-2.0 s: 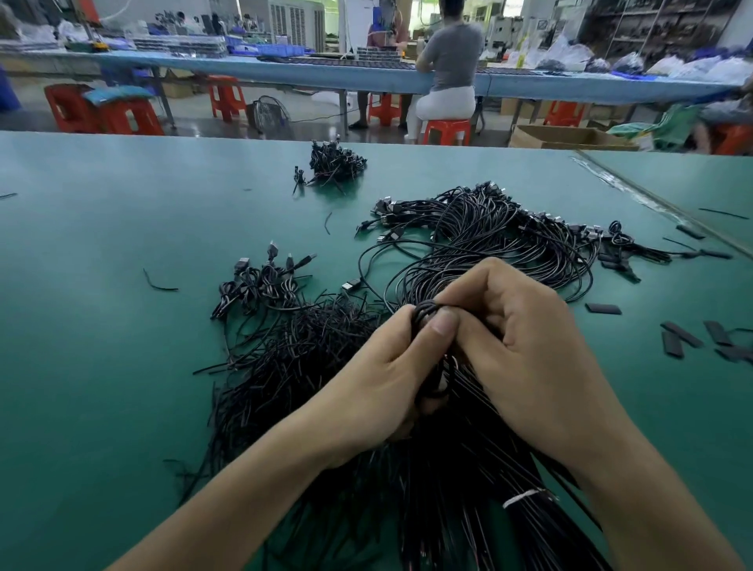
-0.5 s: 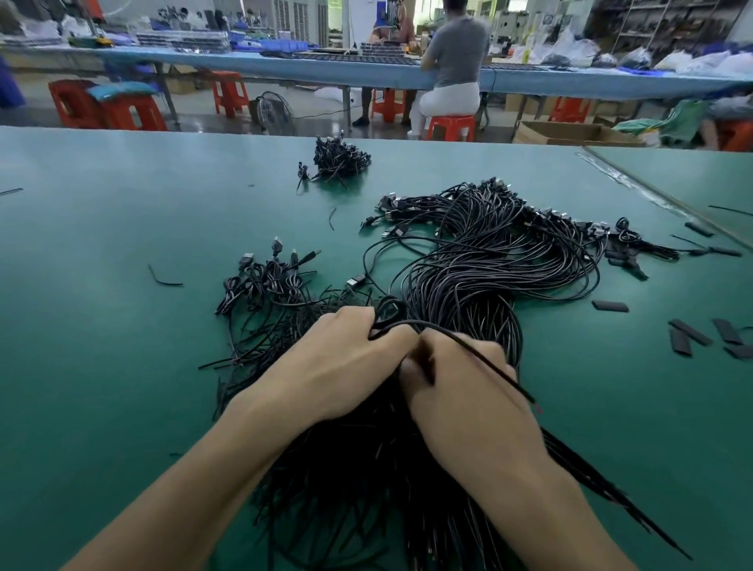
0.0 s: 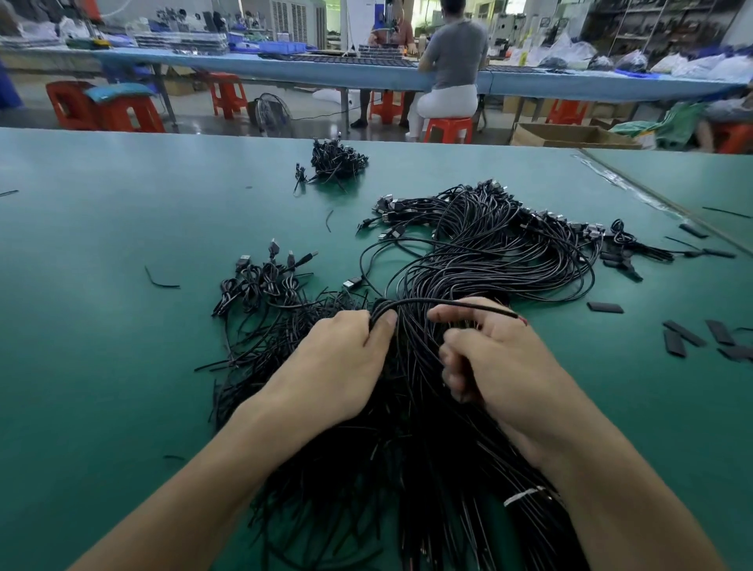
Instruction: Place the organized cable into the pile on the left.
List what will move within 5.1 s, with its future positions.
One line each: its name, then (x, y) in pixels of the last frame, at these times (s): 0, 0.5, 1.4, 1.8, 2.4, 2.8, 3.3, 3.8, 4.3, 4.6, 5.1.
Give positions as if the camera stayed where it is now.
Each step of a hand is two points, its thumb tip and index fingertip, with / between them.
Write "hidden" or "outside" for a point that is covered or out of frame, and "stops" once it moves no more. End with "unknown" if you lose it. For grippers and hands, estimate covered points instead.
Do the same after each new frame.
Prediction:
black USB cable: (386, 311) (427, 319) (447, 332) (446, 320) (436, 321) (409, 318) (423, 362) (412, 340) (416, 350) (426, 359) (419, 365)
black twist tie: hidden hidden hidden hidden (411, 300) (382, 295) hidden hidden hidden hidden hidden
left hand: (394, 304)/(360, 351) (457, 323)/(399, 371) (441, 308)/(412, 368) (437, 297)/(415, 369) (427, 301)/(410, 334) (400, 288)/(403, 333) (438, 359)/(418, 401) (408, 307)/(400, 354) (425, 331)/(408, 387) (422, 371)/(410, 402) (421, 373)/(411, 401)
right hand: (449, 335)/(426, 315) (450, 290)/(434, 305) (464, 277)/(440, 280) (430, 317)/(437, 293) (424, 325)/(414, 301) (402, 337)/(428, 320) (422, 340)/(401, 341) (408, 360)/(405, 337) (420, 352)/(432, 361) (429, 366)/(438, 372) (424, 366)/(430, 374)

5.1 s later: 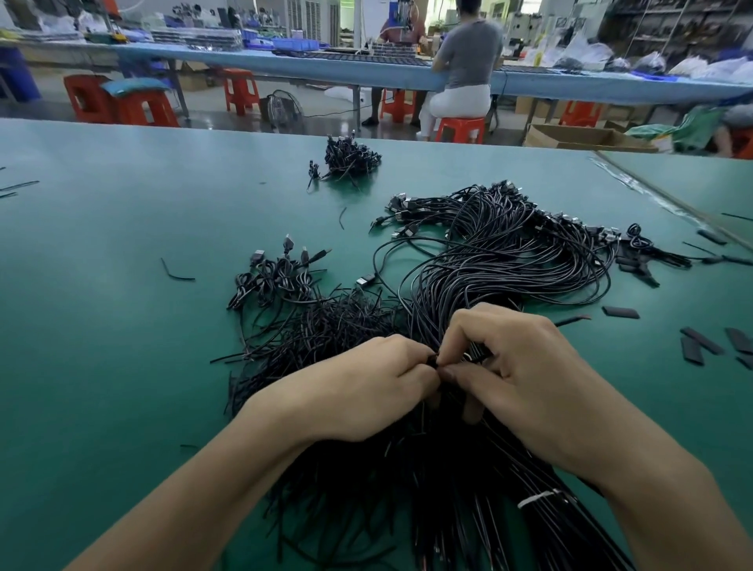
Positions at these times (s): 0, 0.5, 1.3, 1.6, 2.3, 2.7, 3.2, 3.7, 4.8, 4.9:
black USB cable: (435, 364) (432, 365) (415, 353) (424, 333) (443, 287) (442, 289) (437, 315) (439, 294) stops
left hand: (437, 371)/(426, 399) (429, 364)/(428, 397) (429, 319)/(430, 361) (440, 302)/(449, 326) (458, 307)/(452, 300) (446, 318)/(447, 279) (404, 300)/(449, 288) (450, 321)/(453, 258) (441, 317)/(445, 287) (435, 312)/(446, 284)
right hand: (441, 365)/(448, 373) (438, 374)/(419, 361) (428, 336)/(425, 345) (447, 308)/(441, 317) (442, 306)/(436, 316) (440, 303)/(434, 325) (445, 300)/(442, 319) (444, 306)/(438, 329) (438, 306)/(435, 320) (437, 308)/(435, 324)

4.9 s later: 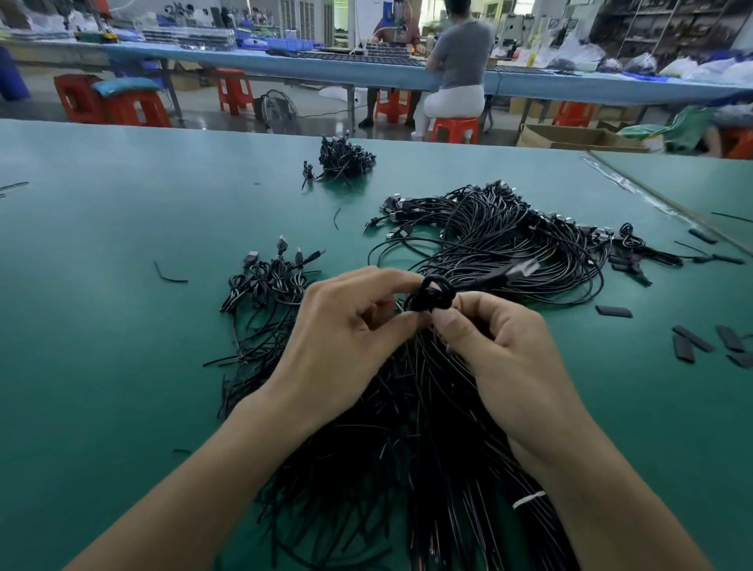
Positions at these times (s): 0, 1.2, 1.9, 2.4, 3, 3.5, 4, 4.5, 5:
black USB cable: (433, 297) (267, 208) (285, 273) (284, 273) hidden hidden hidden hidden hidden
black USB cable: hidden hidden hidden hidden (344, 374) (409, 372) (399, 351) (357, 328) (415, 229)
left hand: (429, 313)/(439, 285) (285, 216)/(271, 172) (248, 294)/(287, 293) (373, 318)/(405, 315) (407, 292)/(410, 309) (433, 316)/(397, 340) (384, 286)/(375, 298) (352, 229)/(331, 261) (324, 222)/(335, 242)
right hand: (431, 309)/(429, 325) (434, 319)/(427, 317) (442, 361)/(448, 335) (455, 358)/(446, 359) (381, 506)/(354, 524) (438, 338)/(426, 347) (459, 384)/(465, 450) (431, 382)/(418, 330) (535, 224)/(494, 263)

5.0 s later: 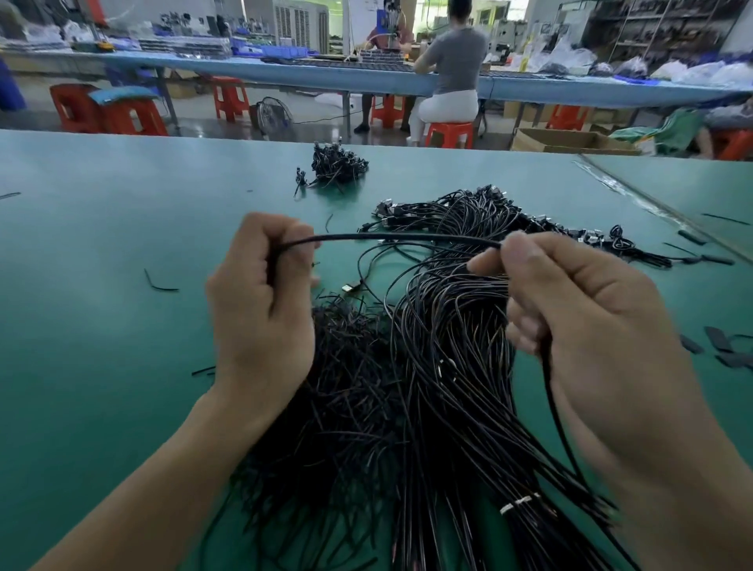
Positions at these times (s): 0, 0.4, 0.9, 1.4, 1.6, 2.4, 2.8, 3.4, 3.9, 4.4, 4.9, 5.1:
black USB cable: (394, 238) (422, 301) (403, 327) (374, 363) (368, 326) (371, 334) (403, 361) (417, 386) (422, 331) (346, 288) (378, 303) (381, 301)
left hand: (306, 231)/(317, 251) (461, 313)/(490, 392) (426, 310)/(446, 361) (419, 274)/(474, 321) (350, 242)/(414, 244) (366, 257)/(417, 266) (433, 302)/(428, 385) (444, 308)/(483, 365) (464, 355)/(429, 368) (356, 288)/(322, 326) (369, 273)/(331, 333) (378, 271)/(331, 327)
right hand: (509, 232)/(470, 271) (462, 291)/(448, 316) (424, 312)/(420, 352) (421, 297)/(413, 337) (392, 356)/(400, 400) (384, 377)/(406, 413) (414, 342)/(434, 350) (428, 326)/(437, 329) (430, 318)/(431, 316) (385, 383)/(391, 370) (366, 384)/(372, 381) (381, 371)/(382, 379)

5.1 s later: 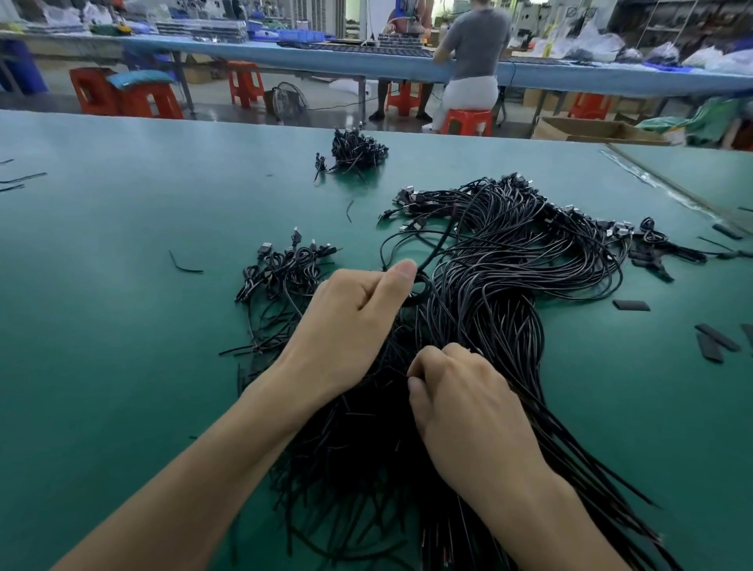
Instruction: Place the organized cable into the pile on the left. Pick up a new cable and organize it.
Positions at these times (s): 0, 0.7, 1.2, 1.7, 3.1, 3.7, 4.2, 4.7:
black USB cable: (415, 286) (397, 273) (466, 309) (432, 280) (456, 344) (446, 295) (449, 289) (460, 283)
black twist tie: hidden hidden (425, 277) (384, 271) hidden hidden hidden hidden
left hand: (414, 254)/(363, 310) (383, 236)/(354, 305) (457, 270)/(428, 330) (407, 241)/(404, 321) (459, 365)/(438, 374) (459, 319)/(453, 320) (452, 302)/(453, 282) (463, 316)/(449, 291)
right hand: (410, 358)/(409, 366) (449, 346)/(420, 343) (447, 305)/(444, 260) (428, 313)/(427, 324) (447, 326)/(445, 329) (463, 310)/(464, 318) (467, 293)/(464, 320) (460, 302)/(456, 321)

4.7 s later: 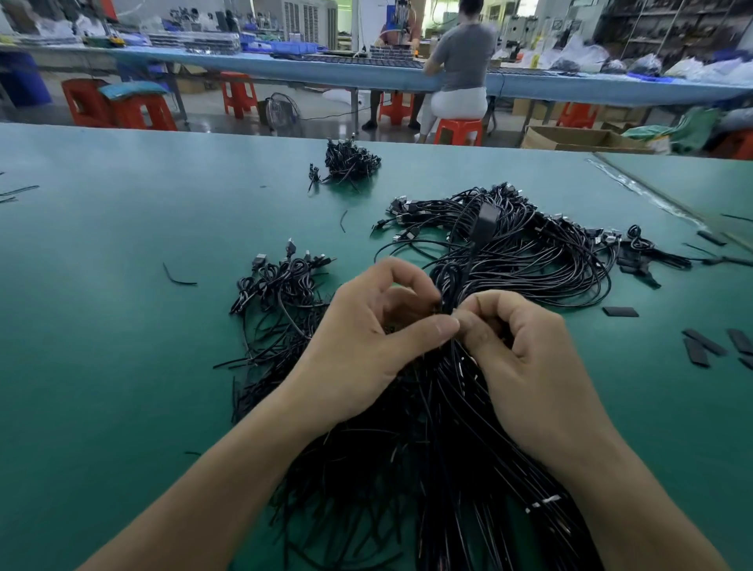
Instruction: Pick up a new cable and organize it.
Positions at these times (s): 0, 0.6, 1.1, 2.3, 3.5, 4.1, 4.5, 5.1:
black USB cable: (452, 294) (446, 302) (441, 299) (443, 316) (451, 304) (314, 256) (292, 271) (291, 276)
left hand: (455, 327)/(441, 302) (456, 324)/(461, 299) (458, 324)/(433, 285) (441, 347)/(437, 310) (459, 336)/(445, 312) (297, 253)/(317, 240) (252, 278)/(286, 242) (439, 305)/(443, 298)
right hand: (452, 312)/(449, 331) (452, 310)/(445, 329) (450, 311)/(444, 340) (446, 315)/(440, 343) (451, 308)/(445, 334) (437, 363)/(441, 367) (464, 352)/(459, 352) (455, 325)/(448, 330)

